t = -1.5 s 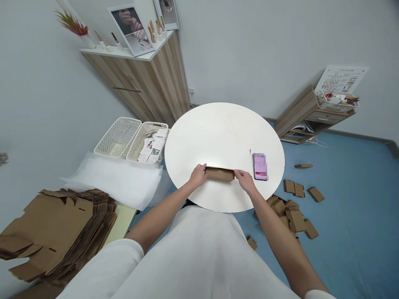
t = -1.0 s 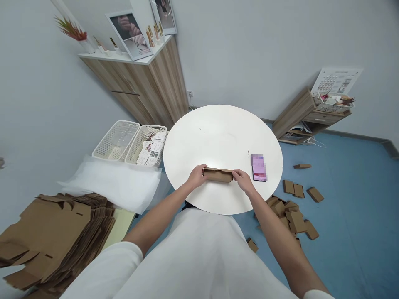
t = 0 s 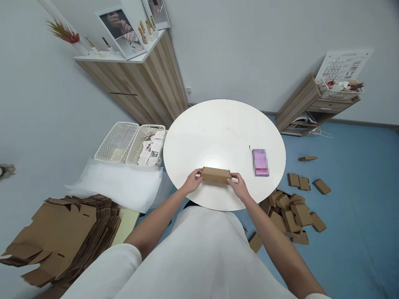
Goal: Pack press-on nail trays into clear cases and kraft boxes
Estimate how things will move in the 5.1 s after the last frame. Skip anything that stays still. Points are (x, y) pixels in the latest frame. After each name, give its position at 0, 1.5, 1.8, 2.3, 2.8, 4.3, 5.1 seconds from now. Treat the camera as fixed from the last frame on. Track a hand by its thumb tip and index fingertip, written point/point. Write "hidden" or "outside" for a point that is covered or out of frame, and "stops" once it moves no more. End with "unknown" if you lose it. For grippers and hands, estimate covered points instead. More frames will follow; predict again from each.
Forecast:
brown kraft cardboard box: (216, 175) (212, 180) (232, 184) (316, 226) (327, 222) hidden hidden
left hand: (203, 178)/(204, 170) (200, 173)/(203, 172) (217, 177)/(220, 174) (303, 211)/(296, 204) (295, 212)/(291, 203) (207, 186)/(205, 182) (154, 168)/(153, 166)
right hand: (230, 180)/(231, 175) (220, 188)/(225, 184) (243, 198)/(245, 193) (323, 247)/(324, 244) (316, 238)/(322, 238) (245, 171)/(247, 165) (179, 163)/(178, 161)

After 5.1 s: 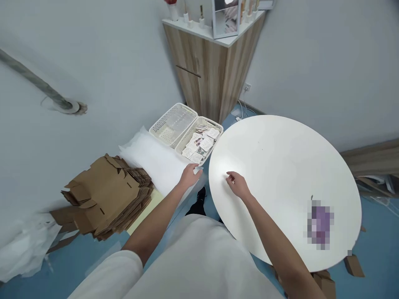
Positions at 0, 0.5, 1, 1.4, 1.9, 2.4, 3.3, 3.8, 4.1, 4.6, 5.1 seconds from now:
white tray of teal press-on nails: hidden hidden hidden (204, 148) (203, 146) (206, 151) (257, 205) (263, 216) (264, 215) (259, 209) (233, 184)
left hand: (202, 171)/(200, 165) (202, 154)/(203, 149) (203, 155)/(204, 149) (203, 154)/(203, 148) (199, 152)/(200, 145) (201, 151)/(202, 150) (250, 201)/(250, 199) (259, 204)/(260, 201) (257, 210)/(259, 200) (248, 212)/(254, 196) (224, 188)/(228, 177)
right hand: (229, 179)/(227, 174) (207, 154)/(205, 152) (207, 155)/(206, 152) (209, 153)/(207, 147) (208, 147)/(206, 146) (211, 150)/(212, 149) (267, 213)/(265, 210) (274, 224)/(273, 216) (275, 223)/(274, 215) (268, 216)/(268, 205) (235, 194)/(241, 180)

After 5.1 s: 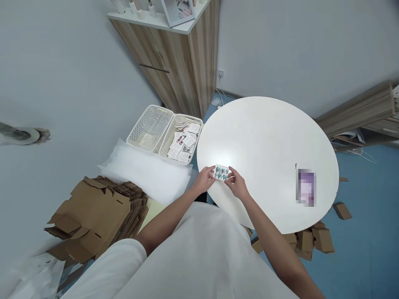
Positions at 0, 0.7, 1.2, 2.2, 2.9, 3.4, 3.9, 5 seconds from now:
white tray of teal press-on nails: (221, 173) (210, 157) (210, 157) (209, 152) stops
left hand: (214, 179)/(216, 167) (205, 165)/(206, 155) (205, 167)/(205, 156) (205, 169)/(203, 157) (185, 177)/(184, 169) (150, 148)/(147, 141) (157, 145)/(156, 138) (148, 137)/(145, 129)
right hand: (226, 181)/(229, 167) (214, 164)/(216, 154) (213, 164)/(218, 156) (214, 166)/(219, 158) (204, 173)/(203, 169) (165, 148)/(163, 144) (159, 143)/(158, 138) (157, 136)/(162, 135)

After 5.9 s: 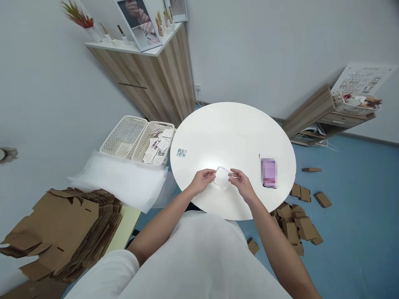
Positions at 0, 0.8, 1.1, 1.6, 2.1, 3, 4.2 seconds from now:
clear hinged plastic case: (222, 177) (225, 183) (227, 184) (231, 187) (232, 190) stops
left hand: (216, 176)/(217, 173) (222, 183)/(221, 178) (223, 183)/(222, 177) (226, 200)/(226, 176) (228, 201)/(230, 180) stops
right hand: (230, 177)/(230, 170) (232, 188)/(234, 186) (237, 186)/(239, 185) (241, 189)/(242, 189) (237, 201)/(239, 189) (240, 203)/(238, 191) (238, 199)/(237, 188)

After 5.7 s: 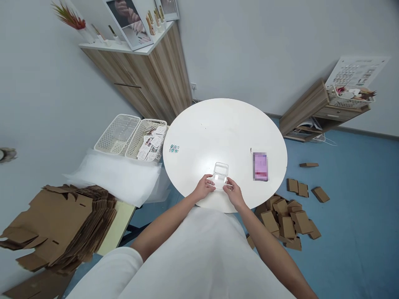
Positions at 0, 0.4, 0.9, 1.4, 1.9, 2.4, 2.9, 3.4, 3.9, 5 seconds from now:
white tray of teal press-on nails: (174, 149) (174, 149) (174, 149) (174, 149) (174, 149) (174, 149) (175, 150) (175, 149) (182, 155) (219, 180)
left hand: (216, 189)/(212, 177) (215, 187)/(212, 177) (215, 188)/(214, 179) (213, 190)/(212, 179) (179, 170)/(180, 163) (169, 153)/(172, 147) (171, 152)/(174, 148) (170, 151)/(174, 146) (178, 162)/(181, 150) (215, 187)/(215, 174)
right hand: (225, 187)/(226, 178) (223, 186)/(224, 178) (224, 188)/(224, 181) (224, 189)/(226, 180) (205, 176)/(208, 167) (182, 159)/(185, 150) (179, 155)/(182, 146) (179, 155)/(181, 147) (186, 162)/(190, 151) (223, 187)/(225, 175)

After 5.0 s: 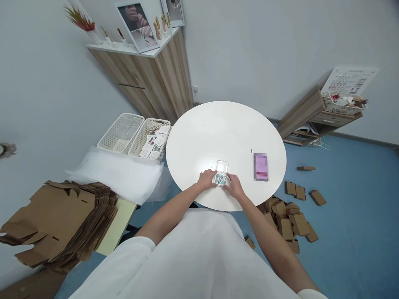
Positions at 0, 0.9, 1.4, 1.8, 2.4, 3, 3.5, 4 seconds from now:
white tray of teal press-on nails: (221, 179) (221, 179) (220, 181) (222, 178) (230, 187) (228, 191) (224, 185) (207, 181)
clear hinged plastic case: (221, 174) (221, 174) (221, 176) (223, 173) (231, 181) (228, 189) (224, 183) (207, 181)
left hand: (217, 186)/(217, 173) (215, 186)/(217, 173) (215, 188)/(218, 182) (216, 180)/(215, 174) (222, 186)/(220, 181) (219, 187)/(219, 182) (218, 187)/(217, 183) (203, 186)/(202, 182)
right hand: (224, 186)/(226, 175) (224, 186)/(226, 176) (224, 189)/(224, 178) (228, 187)/(230, 174) (243, 181)/(238, 175) (243, 184)/(237, 179) (233, 186)/(234, 174) (214, 183)/(217, 172)

